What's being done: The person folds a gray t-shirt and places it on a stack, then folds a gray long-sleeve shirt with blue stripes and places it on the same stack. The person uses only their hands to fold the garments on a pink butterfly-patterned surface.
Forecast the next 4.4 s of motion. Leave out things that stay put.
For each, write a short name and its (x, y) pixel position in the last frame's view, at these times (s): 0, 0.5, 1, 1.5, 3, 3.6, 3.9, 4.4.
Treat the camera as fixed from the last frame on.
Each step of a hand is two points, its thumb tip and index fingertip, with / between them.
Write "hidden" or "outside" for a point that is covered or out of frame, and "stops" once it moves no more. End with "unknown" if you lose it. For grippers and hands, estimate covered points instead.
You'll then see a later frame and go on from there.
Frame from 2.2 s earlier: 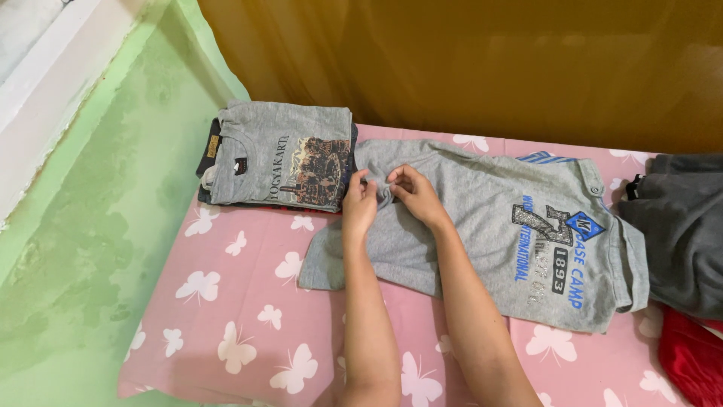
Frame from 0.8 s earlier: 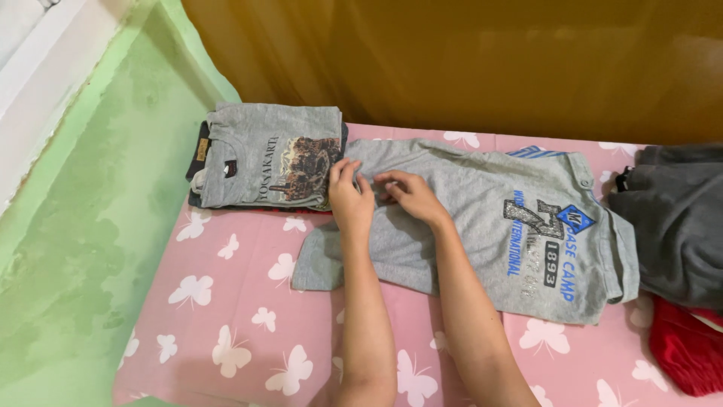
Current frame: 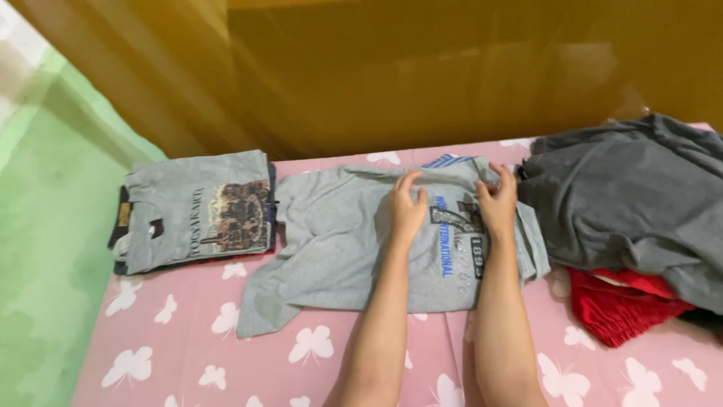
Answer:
gray shirt with blue striped sleeves: (378, 237) (377, 241) (378, 241) (376, 244) (411, 249) (409, 251) stops
left hand: (422, 189)/(422, 173) (424, 190)/(409, 172) (423, 190)/(414, 191) (416, 191)/(411, 181) (422, 200)/(432, 192) (407, 200)/(394, 174) (409, 202)/(400, 171) (399, 203)/(389, 179)
right hand: (481, 182)/(491, 163) (468, 176)/(478, 170) (464, 191)/(475, 181) (480, 187)/(487, 171) (493, 188)/(501, 169) (465, 197)/(482, 167) (474, 203)/(473, 162) (466, 196)/(470, 171)

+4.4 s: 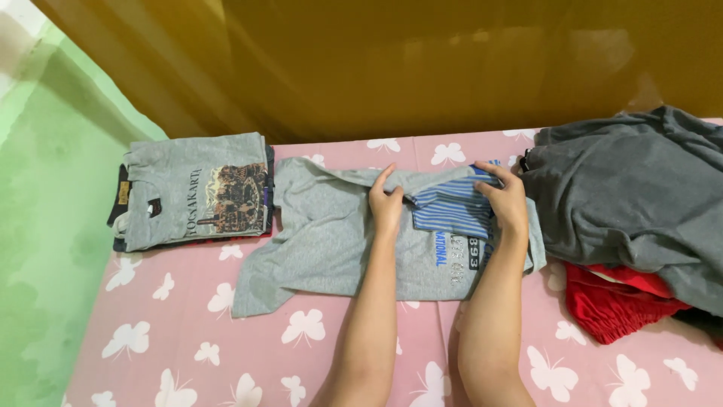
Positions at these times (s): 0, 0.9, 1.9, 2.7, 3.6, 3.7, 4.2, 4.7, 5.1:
gray shirt with blue striped sleeves: (407, 239) (407, 241) (403, 242) (371, 243) (382, 235) (385, 236) (373, 239) stops
left hand: (402, 188)/(393, 163) (401, 201)/(377, 181) (405, 198)/(409, 188) (311, 193)/(314, 188) (290, 177)/(257, 181) (295, 185)/(262, 182) (283, 187)/(274, 188) (278, 191)/(269, 189) (282, 200)/(266, 193)
right hand: (472, 183)/(477, 158) (479, 194)/(482, 175) (435, 196)/(427, 183) (346, 199)/(340, 191) (314, 220)/(298, 216) (317, 225)/(298, 219) (374, 191)/(360, 181) (367, 194)/(356, 186) (359, 199)/(352, 191)

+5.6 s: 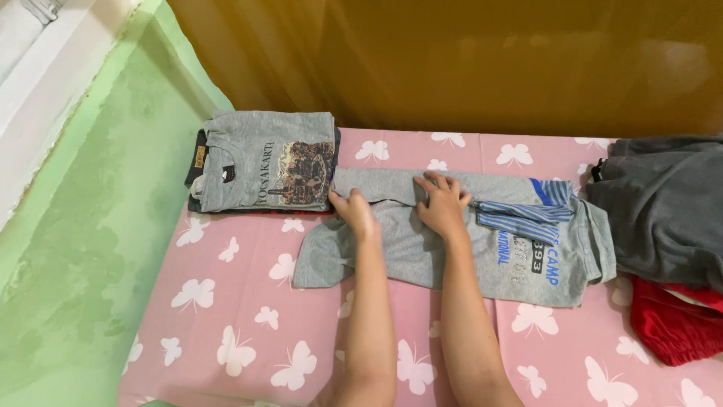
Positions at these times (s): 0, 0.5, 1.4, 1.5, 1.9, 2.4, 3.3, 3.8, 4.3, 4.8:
gray shirt with blue striped sleeves: (432, 239) (460, 235) (459, 234) (459, 234) (460, 233) (461, 232) (462, 233) (449, 240) (449, 240) (449, 232)
left hand: (358, 190)/(331, 184) (364, 182)/(354, 160) (356, 183)/(341, 178) (356, 179)/(348, 171) (353, 178)/(343, 170) (355, 177)/(343, 170) (353, 176)/(345, 166) (367, 172)/(373, 165) (484, 195)/(492, 195) (529, 239)/(539, 225)
right hand: (422, 207)/(416, 181) (408, 196)/(393, 182) (401, 204)/(386, 186) (401, 204)/(386, 186) (402, 204)/(387, 186) (402, 204)/(387, 185) (403, 204)/(388, 184) (422, 190)/(414, 178) (536, 201)/(532, 187) (570, 235)/(570, 228)

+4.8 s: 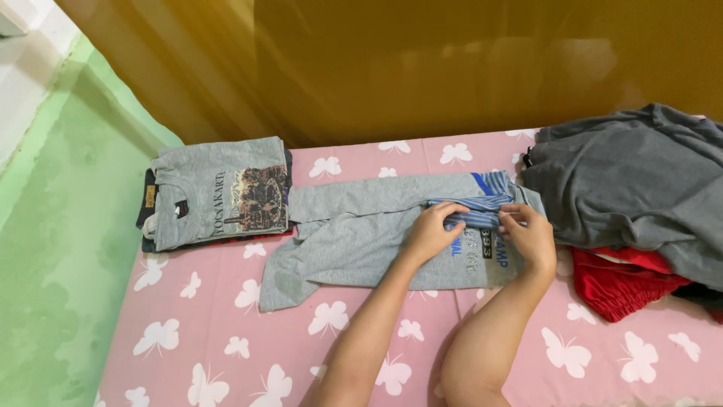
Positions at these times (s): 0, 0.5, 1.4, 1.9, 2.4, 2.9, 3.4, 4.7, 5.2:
gray shirt with blue striped sleeves: (393, 232) (398, 229) (401, 229) (394, 229) (389, 236) (393, 243) (408, 247) (410, 231) (406, 229)
left hand: (464, 225)/(470, 210) (455, 224)/(463, 216) (457, 205)/(461, 192) (443, 198)/(448, 192) (445, 216)/(451, 209) (452, 223)/(456, 220) (494, 266)/(496, 256) (392, 183)/(390, 178) (386, 179)/(383, 177)
right hand: (502, 215)/(502, 208) (499, 221)/(496, 213) (516, 187)/(502, 187) (495, 187)/(491, 178) (471, 196)/(467, 188) (478, 202)/(472, 196) (520, 227)/(518, 228) (488, 178)/(488, 175) (480, 177)/(481, 168)

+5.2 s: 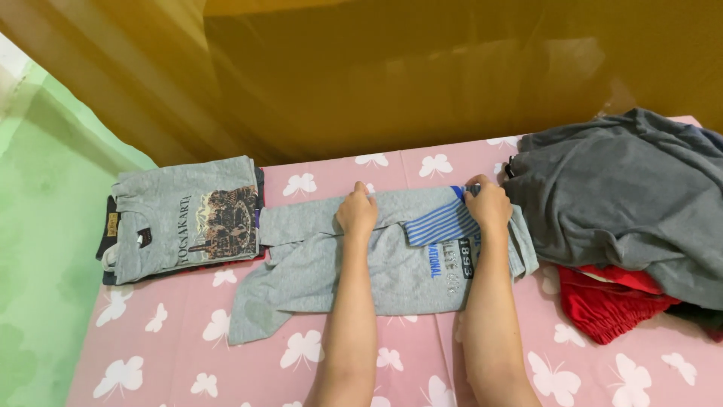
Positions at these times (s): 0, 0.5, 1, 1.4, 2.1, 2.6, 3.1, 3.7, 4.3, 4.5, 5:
gray shirt with blue striped sleeves: (391, 251) (390, 247) (390, 241) (388, 242) (380, 255) (379, 259) (380, 253) (381, 257) stops
left hand: (370, 198)/(367, 196) (369, 188)/(365, 186) (376, 189)/(370, 183) (395, 206)/(392, 206) (451, 276)/(451, 268) (452, 302)/(452, 288) (445, 266)/(444, 266) (443, 262)/(442, 259) (449, 276)/(466, 278) (452, 280)/(467, 279) (461, 288)/(469, 281)
right hand: (467, 195)/(468, 185) (472, 182)/(474, 178) (467, 179)/(468, 177) (459, 190)/(458, 187) (486, 237)/(485, 244) (502, 298)/(503, 284) (489, 299)/(489, 278) (483, 307)/(481, 303) (488, 310)/(483, 312) (499, 314)/(487, 311) (512, 311)/(490, 306)

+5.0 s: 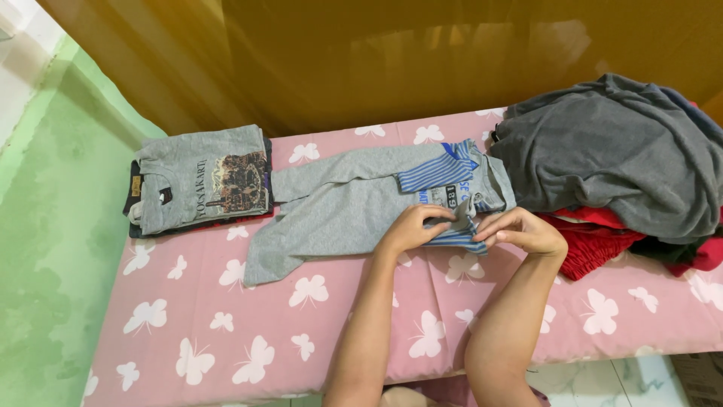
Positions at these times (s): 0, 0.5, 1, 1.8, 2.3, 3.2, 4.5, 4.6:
gray shirt with blue striped sleeves: (381, 200) (380, 200) (381, 201) (377, 201) (376, 201) (377, 189) (361, 192) (361, 193)
left hand: (451, 225)/(457, 219) (461, 235)/(462, 223) (448, 219)/(449, 215) (437, 198)/(431, 196) (430, 207)/(425, 207) (425, 211)/(417, 199) (391, 187)/(394, 164) (392, 189)/(396, 166)
right hand: (493, 236)/(475, 237) (515, 228)/(483, 218) (477, 235)/(455, 232) (479, 188)/(463, 186) (470, 187)/(457, 181) (453, 188)/(448, 162) (456, 197)/(453, 149) (462, 188)/(455, 152)

